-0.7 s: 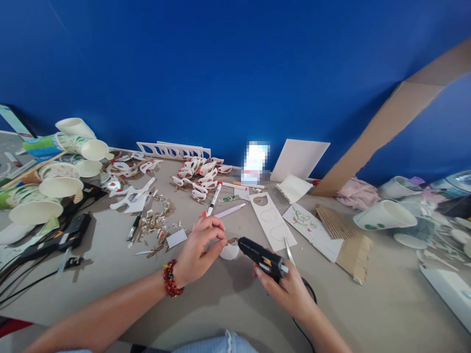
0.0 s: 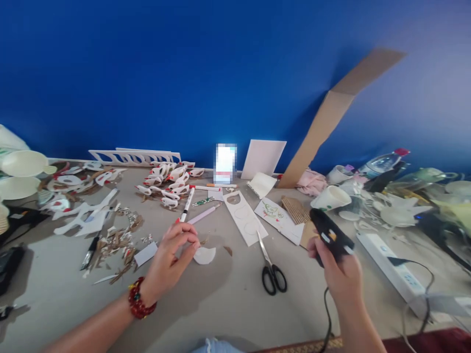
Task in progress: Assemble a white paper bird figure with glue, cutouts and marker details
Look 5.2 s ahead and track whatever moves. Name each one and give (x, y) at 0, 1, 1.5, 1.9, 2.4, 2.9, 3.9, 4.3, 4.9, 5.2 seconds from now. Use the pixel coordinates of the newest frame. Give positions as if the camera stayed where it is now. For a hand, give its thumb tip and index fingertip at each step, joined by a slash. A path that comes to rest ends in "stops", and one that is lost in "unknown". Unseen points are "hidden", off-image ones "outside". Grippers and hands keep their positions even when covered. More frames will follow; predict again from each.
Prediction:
black hot glue gun: (330, 235) (294, 250) (301, 256) stops
small brown cardboard wing: (202, 241) (208, 249) (212, 253) (215, 256) (217, 251) (210, 254) (209, 255) stops
left hand: (195, 243)/(197, 248) (198, 249)/(203, 253) (198, 253)/(206, 259) (203, 256)/(208, 263) (203, 259)/(209, 257) (196, 271)/(203, 265) (199, 273)/(208, 261) (200, 274)/(209, 260) (199, 273)/(208, 263) (199, 274)/(206, 265)
right hand: (314, 242)/(312, 241) (292, 252)/(292, 246) (218, 248)/(226, 257) (218, 248)/(225, 257) (219, 248)/(223, 255) (217, 251)/(219, 256) (216, 251)/(216, 256) stops

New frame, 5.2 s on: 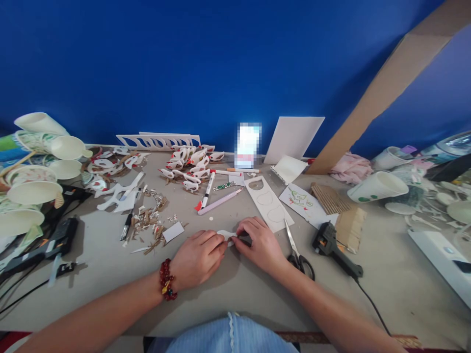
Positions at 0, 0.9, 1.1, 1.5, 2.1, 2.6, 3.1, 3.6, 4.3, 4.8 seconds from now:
left hand: (222, 254)/(229, 247) (223, 243)/(234, 224) (225, 241)/(235, 219) (227, 244)/(236, 219) (226, 247)/(233, 221) (226, 248)/(233, 224) (228, 246)/(233, 240) (233, 249)/(229, 259) (229, 256)/(225, 267) (235, 266)/(232, 270)
right hand: (236, 237)/(238, 237) (252, 228)/(249, 231) (251, 227)/(249, 230) (241, 237)/(237, 233) (239, 237)/(239, 229) (257, 234)/(253, 236) (251, 235)/(245, 236) (242, 258)/(227, 252) (252, 273)/(250, 274) (240, 262)/(246, 267)

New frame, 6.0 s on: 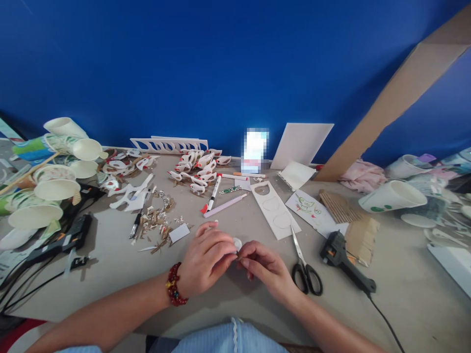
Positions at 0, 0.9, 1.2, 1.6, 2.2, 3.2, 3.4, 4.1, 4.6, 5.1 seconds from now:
black hot glue gun: (341, 259) (341, 259) (341, 259) (341, 259) (341, 259) (341, 259) (341, 259) (356, 262) (425, 271) (320, 244)
small brown cardboard wing: (237, 256) (237, 259) (236, 258) (235, 257) (236, 257) (235, 252) (235, 248) (231, 248) stops
left hand: (231, 253)/(238, 253) (230, 259)/(237, 261) (230, 258)/(235, 262) (227, 249)/(231, 253) (234, 253)/(232, 257) (229, 250)/(228, 259) (229, 246)/(229, 255) (226, 244)/(224, 252) stops
right hand: (243, 259)/(241, 261) (244, 263)/(240, 266) (243, 262)/(240, 265) (243, 261)/(241, 264) (241, 256)/(241, 262) (267, 249)/(266, 255) (334, 247)/(333, 246) (361, 276)/(358, 256) (421, 278)/(392, 262) (302, 255)/(296, 250)

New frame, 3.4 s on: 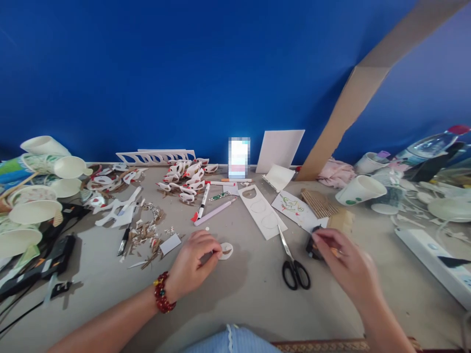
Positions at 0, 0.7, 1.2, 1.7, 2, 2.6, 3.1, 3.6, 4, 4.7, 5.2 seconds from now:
black hot glue gun: (319, 247) (336, 253) (387, 253) (300, 239) (249, 241) (245, 234) (244, 233) (251, 230) (244, 235) (257, 228) (251, 239)
small brown cardboard wing: (225, 252) (222, 253) (221, 254) (220, 254) (223, 256) (226, 253) (227, 253) (233, 248) (231, 256) (236, 247) (228, 253)
left hand: (220, 251)/(219, 260) (217, 249)/(216, 258) (217, 249)/(215, 258) (217, 249)/(214, 258) (220, 250)/(215, 258) (220, 251)/(219, 256) (220, 249)/(219, 256) (223, 275)/(221, 276) (230, 257)/(228, 258) (235, 290)/(224, 295) (226, 250)/(220, 263)
right hand: (314, 241)/(314, 240) (341, 265)/(338, 247) (384, 258)/(363, 248) (285, 251)/(281, 247) (237, 262)/(241, 247) (234, 252)/(237, 247) (232, 252)/(236, 248) (238, 247)/(240, 237) (233, 254)/(234, 245) (242, 246)/(244, 238) (238, 254)/(241, 248)

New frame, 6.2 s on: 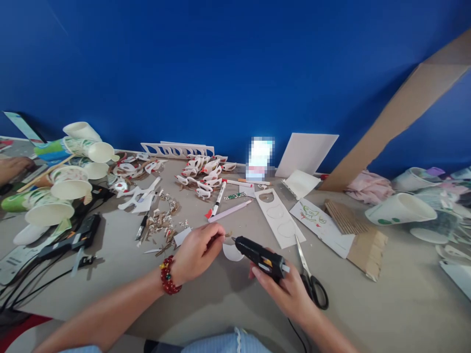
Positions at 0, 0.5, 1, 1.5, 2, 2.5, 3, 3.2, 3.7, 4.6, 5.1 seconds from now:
black hot glue gun: (261, 257) (261, 257) (261, 256) (262, 255) (259, 256) (259, 258) (332, 232) (377, 253) (353, 264) (342, 267) (342, 267)
small brown cardboard wing: (229, 238) (230, 240) (231, 239) (231, 238) (230, 238) (230, 240) (229, 238) (233, 242) (235, 245) (236, 255) (237, 248)
left hand: (222, 238)/(223, 244) (224, 239)/(224, 247) (224, 240)/(223, 248) (223, 239)/(222, 247) (223, 238)/(222, 246) (224, 240)/(224, 248) (226, 239)/(222, 249) (229, 242)/(223, 253) (230, 244)/(225, 255) (230, 254)/(226, 259) (226, 245)/(225, 246)
right hand: (254, 269)/(253, 276) (254, 268)/(255, 277) (254, 265)/(257, 275) (257, 262)/(259, 273) (256, 264)/(257, 272) (256, 266)/(256, 273) (315, 240)/(308, 239) (353, 254)/(360, 254) (351, 275)/(359, 267) (248, 253)/(243, 257) (246, 251)/(247, 257)

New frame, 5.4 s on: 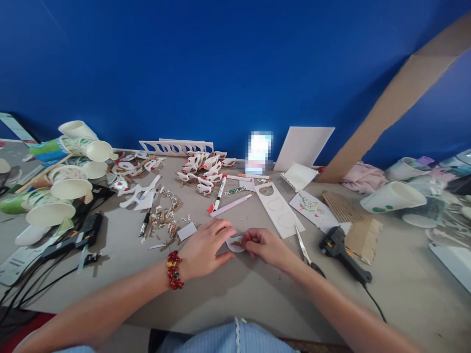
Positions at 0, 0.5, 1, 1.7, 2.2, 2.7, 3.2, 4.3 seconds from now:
left hand: (235, 252)/(238, 236) (232, 251)/(237, 236) (229, 243)/(229, 244) (228, 241)/(229, 245) (229, 246)/(232, 248) (233, 244)/(231, 245) (232, 240)/(230, 245) (229, 237)/(230, 240)

